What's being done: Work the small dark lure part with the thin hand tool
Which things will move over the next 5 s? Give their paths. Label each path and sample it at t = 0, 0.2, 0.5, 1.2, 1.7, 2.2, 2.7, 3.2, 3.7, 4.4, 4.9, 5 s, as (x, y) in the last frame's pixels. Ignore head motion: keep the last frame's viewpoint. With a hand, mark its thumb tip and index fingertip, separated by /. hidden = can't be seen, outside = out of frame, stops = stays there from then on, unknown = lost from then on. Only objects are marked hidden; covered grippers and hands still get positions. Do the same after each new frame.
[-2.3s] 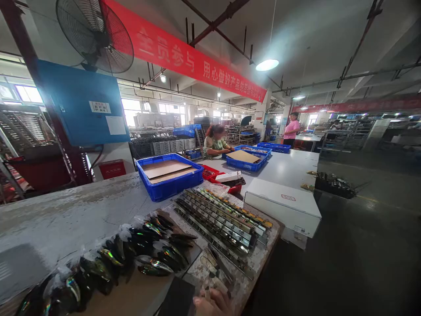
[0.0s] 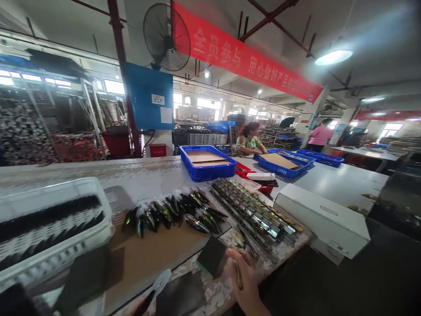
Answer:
thin hand tool with cream wrapped handle: (238, 275) (243, 275) (234, 282) (186, 299) (186, 301) (188, 299) (188, 298) (190, 297) (191, 291) (199, 296) (206, 302) (205, 305)
right hand: (233, 262)/(228, 253) (235, 264)/(230, 252) (224, 273)/(213, 262) (167, 308)/(173, 310) (169, 312)/(174, 314) (171, 310)/(176, 314) (169, 311)/(175, 311) (174, 307)/(178, 310) (174, 296)/(174, 297) (184, 303)/(175, 293) (193, 302)/(183, 302) (189, 306)/(180, 308)

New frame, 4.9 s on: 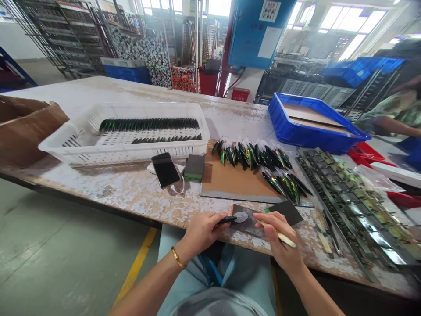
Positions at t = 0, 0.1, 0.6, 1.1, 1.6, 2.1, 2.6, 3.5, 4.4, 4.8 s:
thin hand tool with cream wrapped handle: (278, 234) (277, 235) (258, 231) (256, 229) (256, 230) (258, 229) (255, 237) (255, 237) (251, 240) (252, 242)
right hand: (265, 226)/(256, 219) (261, 225)/(251, 221) (245, 226)/(243, 221) (244, 225)/(243, 224) (245, 225)/(243, 224) (247, 225)/(245, 226) (245, 229)/(243, 229) (245, 231)/(242, 232) (243, 230)/(241, 232) (243, 234)/(241, 235)

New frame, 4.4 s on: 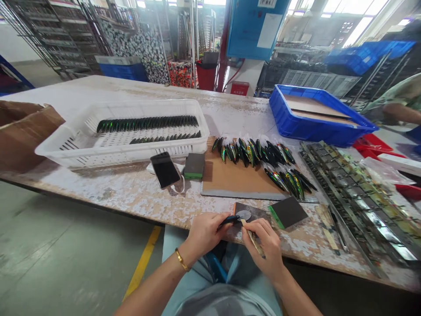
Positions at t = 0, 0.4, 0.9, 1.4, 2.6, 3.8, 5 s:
thin hand tool with cream wrapped handle: (254, 240) (254, 241) (254, 245) (250, 248) (259, 230) (259, 226) (259, 224)

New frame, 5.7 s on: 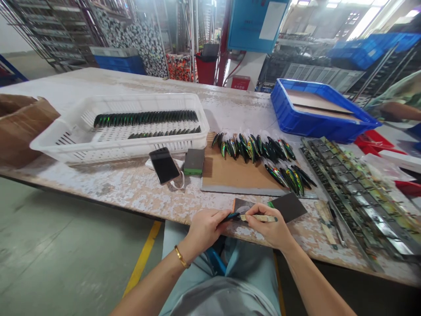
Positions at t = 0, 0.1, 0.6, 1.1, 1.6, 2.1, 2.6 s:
thin hand tool with cream wrapped handle: (260, 218) (262, 217) (261, 218) (260, 217) (259, 219) (259, 218) (255, 242)
right hand: (247, 217)/(249, 222) (248, 217)/(250, 221) (247, 217)/(249, 221) (247, 217)/(249, 222) (245, 218)/(248, 224) (246, 217)/(248, 222) (248, 230)/(241, 212)

